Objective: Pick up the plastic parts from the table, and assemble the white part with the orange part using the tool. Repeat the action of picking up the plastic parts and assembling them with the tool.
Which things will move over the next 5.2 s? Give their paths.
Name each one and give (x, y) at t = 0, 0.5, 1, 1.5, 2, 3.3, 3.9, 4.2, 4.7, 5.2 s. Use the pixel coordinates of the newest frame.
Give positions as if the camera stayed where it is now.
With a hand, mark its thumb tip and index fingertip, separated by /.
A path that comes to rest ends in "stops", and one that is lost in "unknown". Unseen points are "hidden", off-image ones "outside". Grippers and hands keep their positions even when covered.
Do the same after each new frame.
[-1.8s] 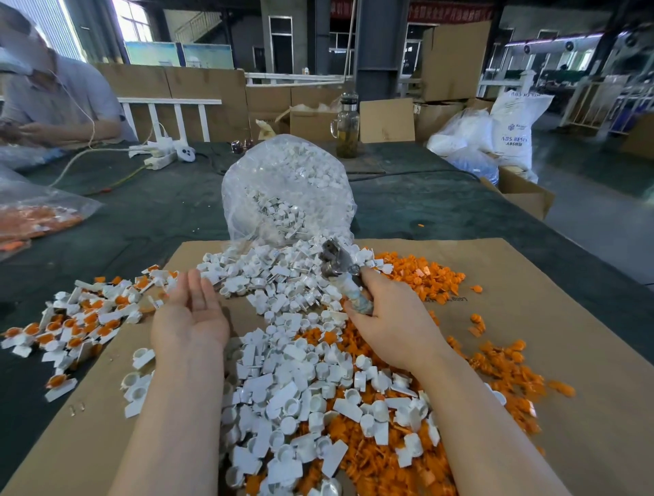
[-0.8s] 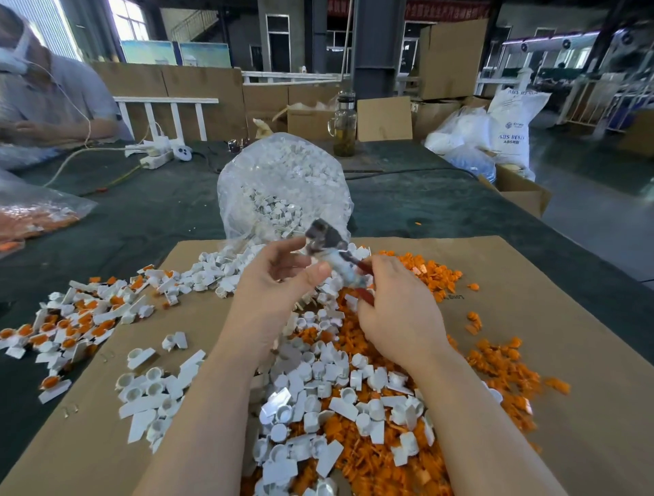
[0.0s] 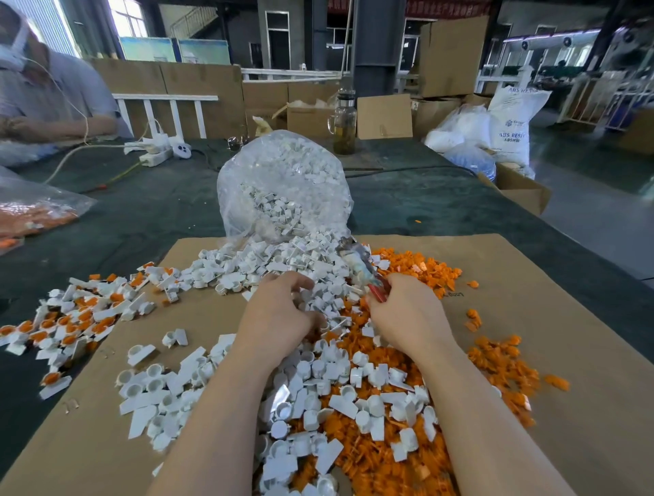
metal pliers with taped red handles: (363, 270) (338, 294) (339, 298) (343, 288) (351, 255) (369, 237) (357, 235) (354, 235) stops
white plastic part: hidden hidden hidden (298, 283) (308, 278) (318, 276) (331, 268) stops
orange plastic part: hidden hidden hidden hidden (347, 282) (348, 271) (341, 264) stops
left hand: (328, 316)/(316, 280) (302, 308)/(308, 286) (292, 317)/(295, 296) (302, 280)/(306, 284) (319, 272)/(319, 269) (330, 283)/(320, 276) (338, 276)/(337, 277) stops
right hand: (366, 289)/(376, 299) (354, 308)/(362, 310) (358, 313)/(367, 313) (353, 303)/(370, 303) (344, 285)/(358, 290) (350, 265)/(352, 267) (347, 265)/(353, 253) (346, 267)/(353, 252) (344, 269)/(351, 255) (343, 267)/(348, 253)

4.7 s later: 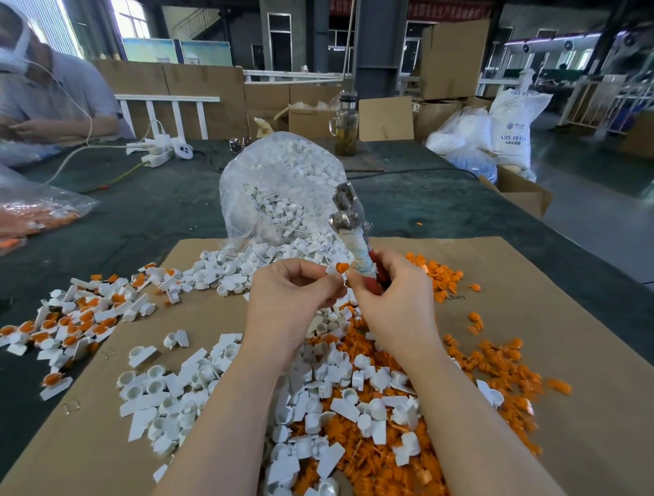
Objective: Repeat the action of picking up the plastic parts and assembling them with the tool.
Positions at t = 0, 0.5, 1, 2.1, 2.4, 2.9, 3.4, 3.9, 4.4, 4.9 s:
metal pliers with taped red handles: (354, 239) (353, 238) (351, 242) (340, 277) (340, 278) (368, 268) (344, 298) (347, 290) (371, 247) (370, 240)
white plastic part: (332, 269) (333, 269) (327, 267) (298, 252) (282, 252) hidden hidden hidden hidden hidden
orange plastic part: (342, 268) (342, 267) (340, 269) (306, 252) (284, 247) hidden hidden hidden hidden hidden
orange plastic part: hidden hidden hidden hidden hidden hidden hidden hidden (355, 282) (348, 269)
left hand: (339, 279)/(333, 281) (341, 275)/(335, 281) (334, 266)/(328, 274) (301, 254)/(300, 259) (284, 253)/(286, 253) (179, 289)/(180, 272) (303, 293)/(301, 287) (310, 292)/(307, 290) (333, 278)/(308, 280) (326, 276)/(318, 276)
right hand: (345, 271)/(352, 257) (344, 269)/(350, 255) (341, 274)/(343, 270) (350, 312)/(344, 317) (343, 307)/(346, 312) (369, 290)/(383, 308) (354, 314)/(361, 312) (355, 306)/(369, 310) (360, 275)/(363, 279) (351, 270)/(356, 274)

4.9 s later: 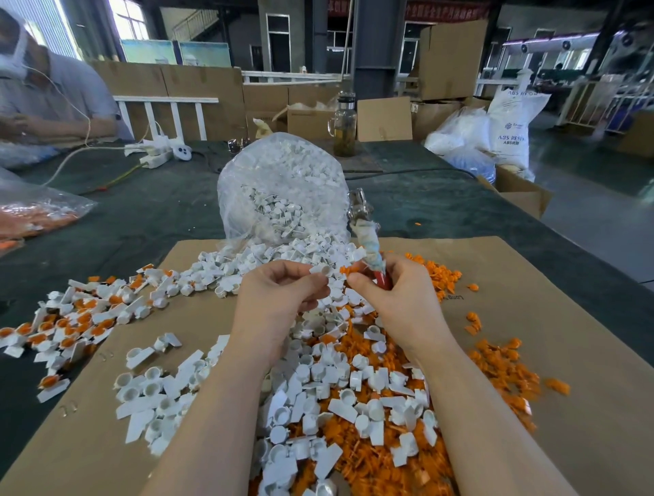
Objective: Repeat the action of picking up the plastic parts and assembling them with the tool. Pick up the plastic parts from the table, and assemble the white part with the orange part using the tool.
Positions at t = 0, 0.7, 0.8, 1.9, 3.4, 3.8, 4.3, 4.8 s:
metal pliers with taped red handles: (368, 240) (353, 250) (353, 251) (341, 297) (362, 243) (357, 246) (352, 249) (353, 255)
white plastic part: (318, 269) (337, 277) (332, 275) (289, 261) (330, 271) (331, 271) (332, 274) (318, 269)
orange plastic part: (346, 270) (345, 278) (346, 278) hidden (342, 271) (341, 272) (341, 273) (327, 268)
left hand: (324, 277)/(316, 277) (345, 281)/(341, 282) (338, 276)/(334, 278) (293, 264)/(289, 261) (338, 279)/(330, 278) (342, 276)/(334, 277) (339, 279)/(337, 278) (323, 267)/(318, 272)
right hand: (349, 271)/(354, 275) (343, 279)/(357, 283) (344, 278)/(356, 283) (344, 322)/(355, 321) (346, 270)/(356, 272) (342, 273)/(349, 272) (342, 275)/(348, 273) (347, 291)/(345, 291)

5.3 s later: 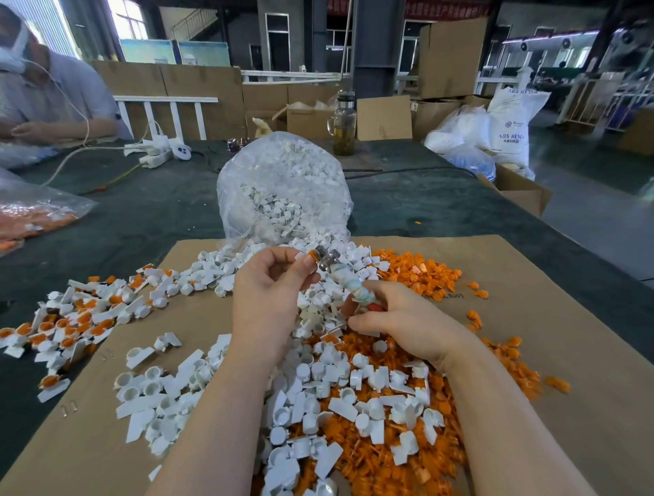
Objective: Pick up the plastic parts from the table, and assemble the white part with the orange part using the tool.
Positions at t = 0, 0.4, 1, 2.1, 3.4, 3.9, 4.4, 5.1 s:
metal pliers with taped red handles: (348, 280) (344, 281) (356, 269) (339, 294) (365, 248) (358, 248) (356, 246) (350, 248)
white plastic part: (304, 257) (301, 256) (239, 264) (160, 322) stops
orange plastic part: (312, 255) (309, 254) (233, 260) (169, 318) stops
white plastic part: hidden hidden hidden hidden (320, 278) (332, 272) (336, 275) (328, 268)
orange plastic part: hidden hidden hidden hidden (352, 276) (343, 275) (345, 274) (338, 272)
left hand: (309, 256)/(305, 258) (306, 258)/(304, 259) (239, 265)/(243, 263) (306, 308)/(318, 291) (324, 275)/(319, 277) (336, 275)/(330, 276) (341, 278)/(341, 280) (335, 264)/(327, 273)
right hand: (345, 319)/(341, 304) (345, 317)/(336, 318) (353, 292)/(369, 310) (349, 309)/(350, 304) (356, 278)/(351, 269) (343, 274)/(353, 271) (343, 277)/(350, 272) (341, 276)/(343, 273)

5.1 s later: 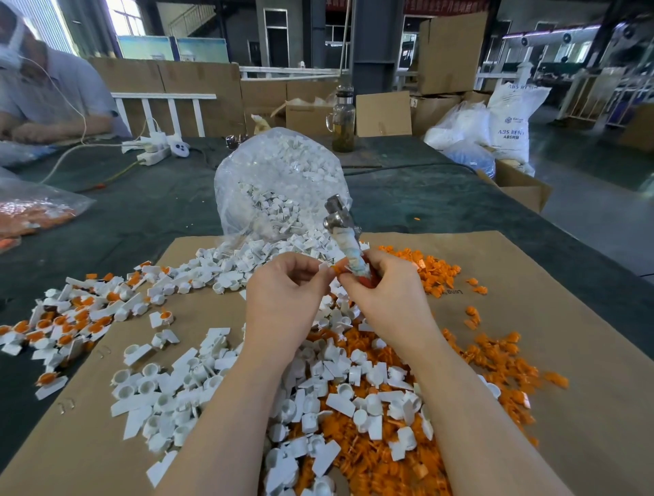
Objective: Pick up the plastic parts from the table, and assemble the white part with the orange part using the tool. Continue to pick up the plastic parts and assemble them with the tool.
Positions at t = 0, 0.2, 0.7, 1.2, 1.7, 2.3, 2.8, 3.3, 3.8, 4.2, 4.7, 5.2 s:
metal pliers with taped red handles: (348, 244) (359, 239) (355, 240) (349, 264) (338, 275) (341, 272) (351, 278) (341, 294) (342, 315) (334, 299) (358, 253) (361, 241)
white plastic part: (326, 264) (322, 263) (328, 264) (303, 252) (298, 250) (264, 251) hidden hidden hidden hidden hidden hidden
orange plastic part: (336, 268) (330, 263) (337, 264) (312, 250) (307, 248) (263, 246) hidden hidden hidden hidden hidden hidden
white plastic part: hidden hidden hidden hidden hidden hidden hidden hidden hidden (295, 306) (312, 276) (326, 271)
orange plastic part: hidden hidden hidden hidden hidden hidden hidden hidden hidden hidden (346, 286) (338, 268)
left hand: (333, 261)/(325, 269) (327, 259)/(320, 263) (333, 261)/(325, 264) (308, 251)/(304, 253) (304, 250)/(302, 252) (265, 252)/(268, 250) (206, 255)/(202, 255) (309, 293)/(294, 288) (301, 307)/(294, 291) (293, 304)/(294, 302) (317, 274)/(316, 270) (330, 276)/(325, 276)
right hand: (339, 272)/(341, 269) (343, 264)/(345, 267) (338, 264)/(344, 272) (339, 297)/(343, 296) (342, 309)/(331, 312) (339, 295)/(347, 306) (351, 298)/(368, 308) (344, 309)/(359, 312) (348, 339)/(362, 334) (332, 321)/(351, 322) (347, 280)/(352, 282) (340, 265)/(347, 263)

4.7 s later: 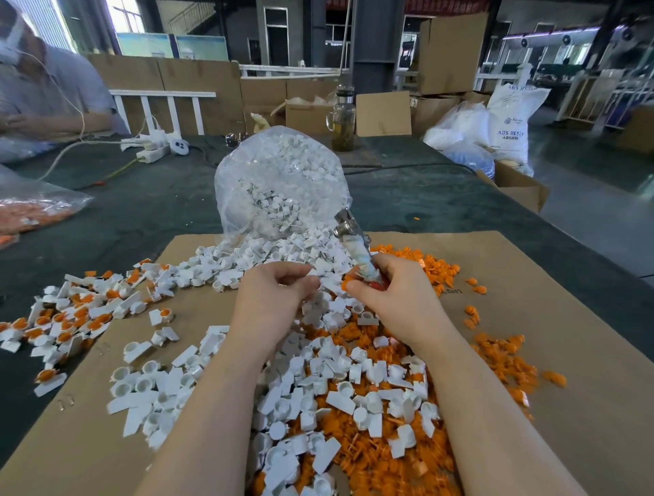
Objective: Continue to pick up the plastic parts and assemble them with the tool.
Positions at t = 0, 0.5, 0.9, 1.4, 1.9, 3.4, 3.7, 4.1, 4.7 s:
metal pliers with taped red handles: (358, 252) (361, 240) (360, 241) (357, 243) (348, 245) (339, 274) (362, 267) (341, 301) (355, 271)
white plastic part: (312, 274) (326, 270) (328, 264) (331, 265) (327, 263) (291, 250) (189, 264) hidden hidden
orange plastic part: (345, 284) (338, 267) (338, 262) (340, 264) (337, 263) (293, 244) (181, 262) hidden hidden
left hand: (317, 272)/(316, 268) (330, 275)/(325, 275) (334, 271)/(332, 273) (338, 271)/(331, 270) (335, 262)/(326, 267) (290, 250)/(290, 251) (194, 265)/(198, 259) (249, 253)/(245, 248) (326, 300)/(313, 306)
right hand: (346, 279)/(352, 280) (340, 264)/(347, 262) (339, 263)/(351, 263) (339, 265)/(352, 269) (339, 273)/(342, 269) (340, 303)/(343, 306) (359, 288)/(366, 297) (339, 322)/(353, 321) (349, 290)/(365, 297)

